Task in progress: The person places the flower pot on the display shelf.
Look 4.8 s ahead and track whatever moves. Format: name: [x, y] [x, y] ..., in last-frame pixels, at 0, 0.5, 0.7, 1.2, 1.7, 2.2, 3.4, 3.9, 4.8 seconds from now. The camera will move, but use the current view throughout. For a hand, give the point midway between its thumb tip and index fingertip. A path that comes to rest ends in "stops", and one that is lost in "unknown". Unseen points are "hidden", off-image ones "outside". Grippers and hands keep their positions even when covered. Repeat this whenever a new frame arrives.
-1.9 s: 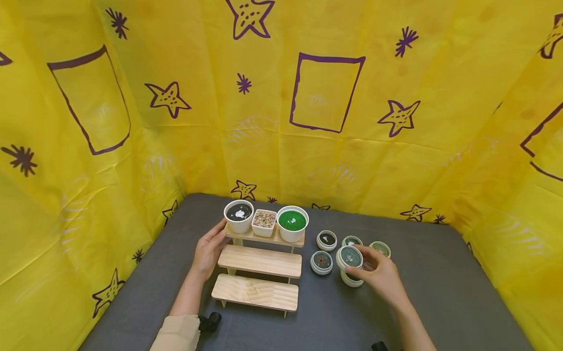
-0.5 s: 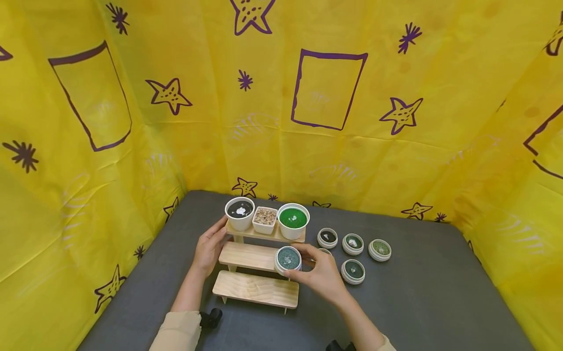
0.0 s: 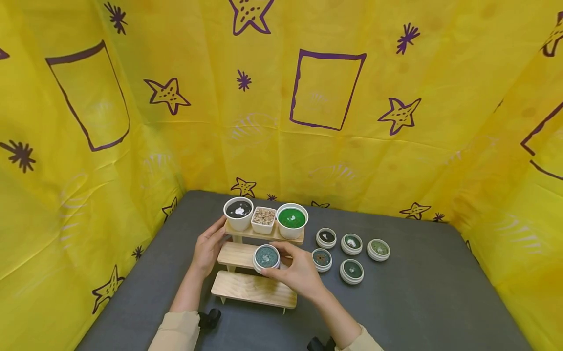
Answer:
small white pot with light teal filling: [267, 258] [249, 254] [245, 252] [239, 250] stops
right hand: [260, 260] [243, 255] [238, 253] [232, 250] [229, 250] [229, 250] [242, 252] [257, 259] [287, 263]

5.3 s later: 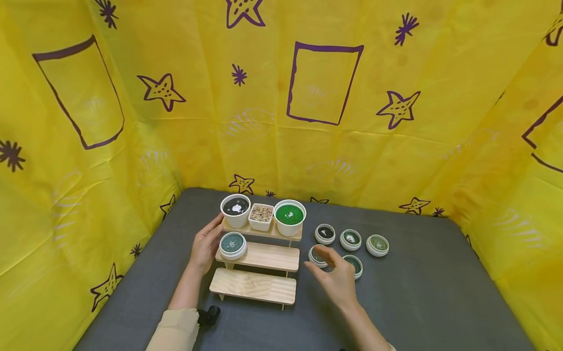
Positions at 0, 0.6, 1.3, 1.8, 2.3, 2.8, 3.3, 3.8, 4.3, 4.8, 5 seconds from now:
right hand: [307, 258] [336, 252] [350, 255] [349, 259] [349, 264] [349, 266] [348, 267] [348, 266] [349, 265] [346, 261] [345, 259]

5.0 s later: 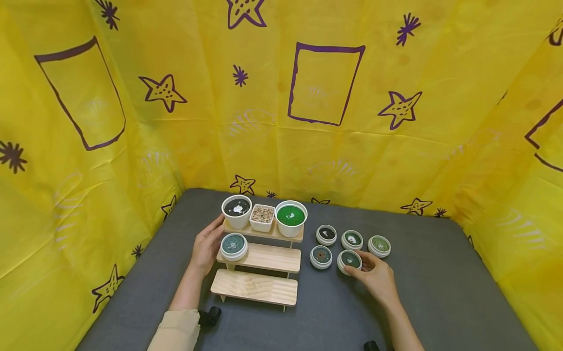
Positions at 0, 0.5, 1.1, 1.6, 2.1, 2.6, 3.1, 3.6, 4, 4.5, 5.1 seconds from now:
small white pot with dark teal filling: [349, 261] [345, 256] [338, 252] [327, 251] [311, 254] [294, 255] [281, 253] [266, 253] [262, 251] stops
right hand: [347, 260] [343, 256] [336, 252] [324, 251] [307, 254] [290, 256] [275, 255] [259, 254] [256, 252] stops

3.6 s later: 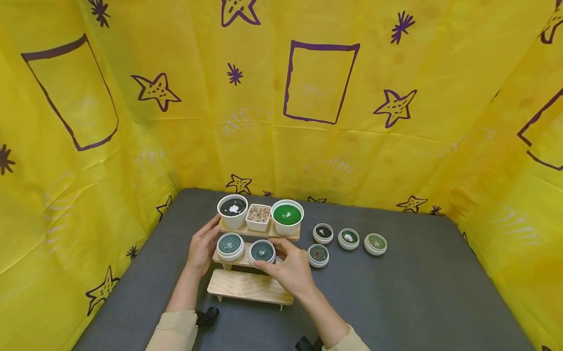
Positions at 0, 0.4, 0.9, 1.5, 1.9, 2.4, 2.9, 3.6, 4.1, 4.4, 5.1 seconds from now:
right hand: [255, 254] [252, 252] [252, 251] [252, 251] [256, 253] [273, 256] [287, 256] [308, 251] [315, 253] stops

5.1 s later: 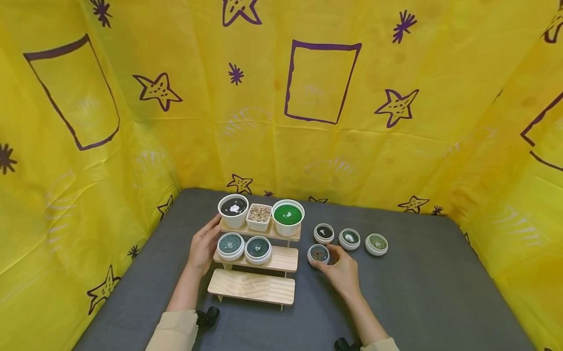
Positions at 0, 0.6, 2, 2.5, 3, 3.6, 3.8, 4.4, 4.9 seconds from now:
small white pot with blue-gray filling and brown center: [318, 255] [318, 255] [320, 253] [321, 249] [318, 248] [312, 252] [303, 253] [290, 255] [288, 253]
right hand: [318, 256] [317, 256] [319, 255] [321, 250] [318, 250] [310, 253] [302, 256] [287, 257] [286, 255]

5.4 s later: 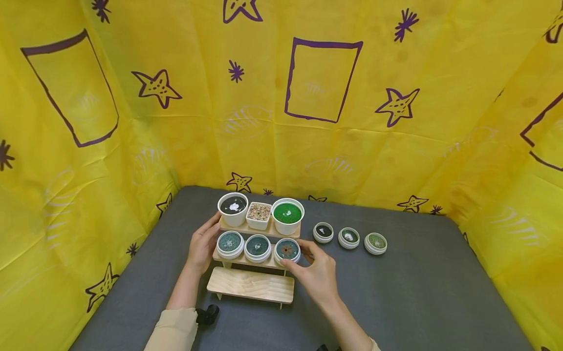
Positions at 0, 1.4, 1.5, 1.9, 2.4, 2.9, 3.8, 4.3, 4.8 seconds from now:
right hand: [284, 254] [324, 252] [327, 252] [357, 243] [378, 243] stops

